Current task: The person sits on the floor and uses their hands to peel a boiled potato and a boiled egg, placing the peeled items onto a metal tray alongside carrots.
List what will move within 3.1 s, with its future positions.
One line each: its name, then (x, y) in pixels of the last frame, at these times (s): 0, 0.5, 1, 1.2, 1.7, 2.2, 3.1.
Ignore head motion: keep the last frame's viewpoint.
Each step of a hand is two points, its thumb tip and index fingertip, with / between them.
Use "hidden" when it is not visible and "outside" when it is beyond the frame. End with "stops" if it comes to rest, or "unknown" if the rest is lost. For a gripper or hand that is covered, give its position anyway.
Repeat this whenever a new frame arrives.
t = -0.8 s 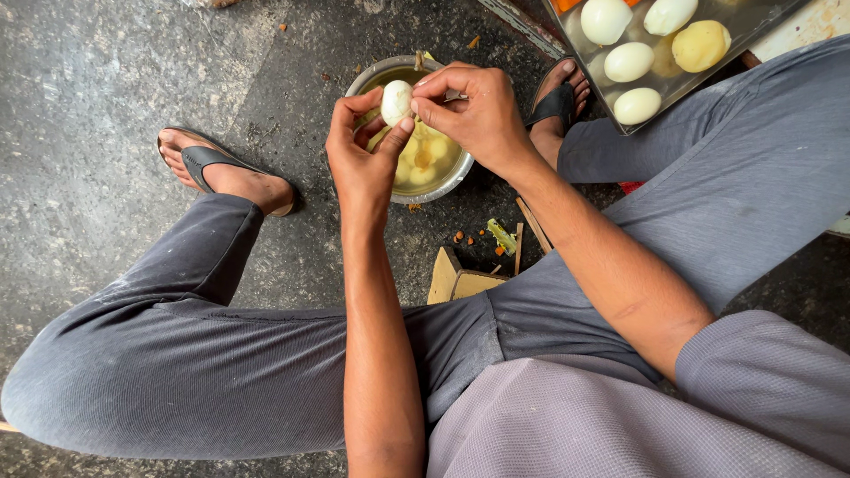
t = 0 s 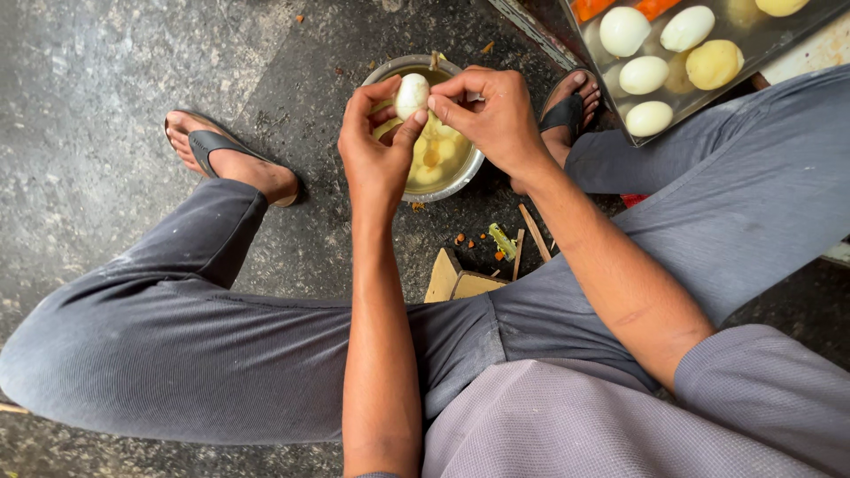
left hand: (426, 112)/(399, 86) (429, 112)/(407, 77) (421, 111)/(406, 70) (418, 111)/(409, 75) (404, 107)/(401, 76) (405, 113)/(398, 80) (411, 113)/(390, 87)
right hand: (433, 103)/(433, 96) (439, 100)/(448, 96) (435, 96)/(426, 70) (437, 101)/(431, 80) (440, 91)/(426, 72) (432, 105)/(427, 96) (436, 90)/(426, 75)

